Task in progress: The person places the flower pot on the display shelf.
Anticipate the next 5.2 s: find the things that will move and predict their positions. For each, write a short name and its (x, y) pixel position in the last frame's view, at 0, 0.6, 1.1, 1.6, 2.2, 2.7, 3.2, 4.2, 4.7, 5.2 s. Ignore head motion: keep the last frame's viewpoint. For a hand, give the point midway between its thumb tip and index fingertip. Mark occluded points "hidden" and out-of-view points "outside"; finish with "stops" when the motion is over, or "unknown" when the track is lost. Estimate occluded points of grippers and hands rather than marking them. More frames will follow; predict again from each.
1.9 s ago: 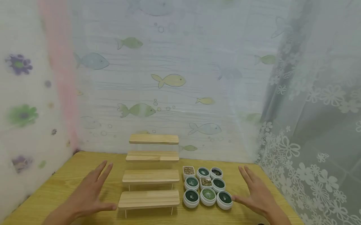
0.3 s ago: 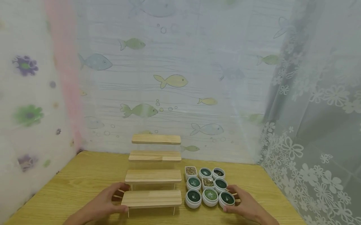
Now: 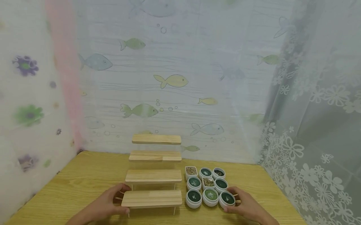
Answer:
round white pot with dark green top: (227, 199) (228, 199) (228, 192) (218, 180) (186, 160) (167, 145) (153, 136) (144, 133) stops
right hand: (223, 197) (224, 198) (224, 190) (214, 178) (183, 159) (164, 144) (150, 135) (141, 132) (143, 130) (158, 138)

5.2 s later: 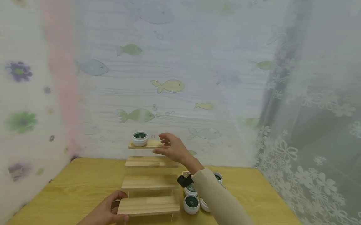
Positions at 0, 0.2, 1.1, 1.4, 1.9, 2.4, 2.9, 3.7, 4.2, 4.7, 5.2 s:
round white pot with light green top: (205, 204) (205, 204) (205, 204) (205, 204) (205, 204) (205, 204) (209, 201) (209, 202) (209, 202) (211, 199) (210, 192)
right hand: (155, 142) (163, 149) (199, 176) (204, 183) (206, 190) (205, 195) (204, 198) (204, 201) (204, 201) (207, 199) (207, 190)

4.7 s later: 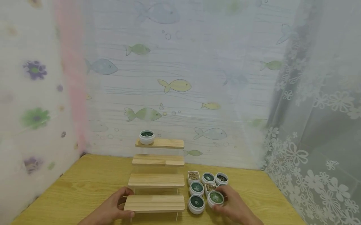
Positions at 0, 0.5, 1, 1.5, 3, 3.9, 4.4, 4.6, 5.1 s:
round white pot with light green top: (215, 199) (215, 192) (205, 175) (187, 154) (164, 137) stops
right hand: (211, 199) (212, 191) (202, 174) (184, 153) (161, 136) (164, 135) (178, 144) (184, 151) (195, 174)

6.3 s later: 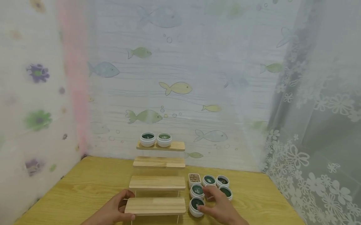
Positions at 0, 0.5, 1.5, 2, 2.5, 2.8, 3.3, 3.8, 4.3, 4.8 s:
round white pot with dark green top: (197, 207) (197, 207) (197, 207) (199, 205) (201, 199) (200, 190) (194, 163) (185, 145) (181, 140) (180, 140)
right hand: (198, 197) (195, 201) (193, 205) (195, 204) (197, 197) (197, 188) (191, 162) (182, 143) (179, 138) (178, 138)

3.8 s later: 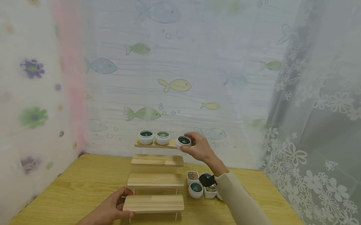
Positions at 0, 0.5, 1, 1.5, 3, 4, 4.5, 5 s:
round white pot with dark green top: (184, 142) (180, 138) stops
round white pot with dark green top: (219, 196) (219, 196) (219, 196) (219, 196) (219, 196) (219, 196) (227, 189) (228, 190)
right hand: (181, 141) (178, 136) (176, 136) (177, 136) (213, 174) (219, 185) (222, 187) (221, 189)

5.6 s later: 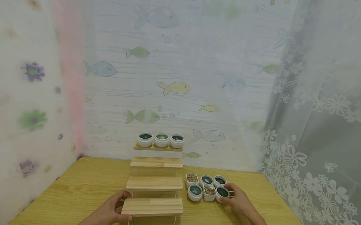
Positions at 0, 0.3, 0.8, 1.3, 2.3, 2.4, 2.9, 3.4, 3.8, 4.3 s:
round white pot with dark green top: (222, 194) (223, 195) (225, 190) (222, 188) (195, 174) (191, 172) (169, 163) (153, 157) (146, 156) (142, 156)
right hand: (219, 193) (220, 193) (222, 188) (219, 185) (192, 173) (188, 171) (166, 162) (150, 157) (143, 156) (139, 156)

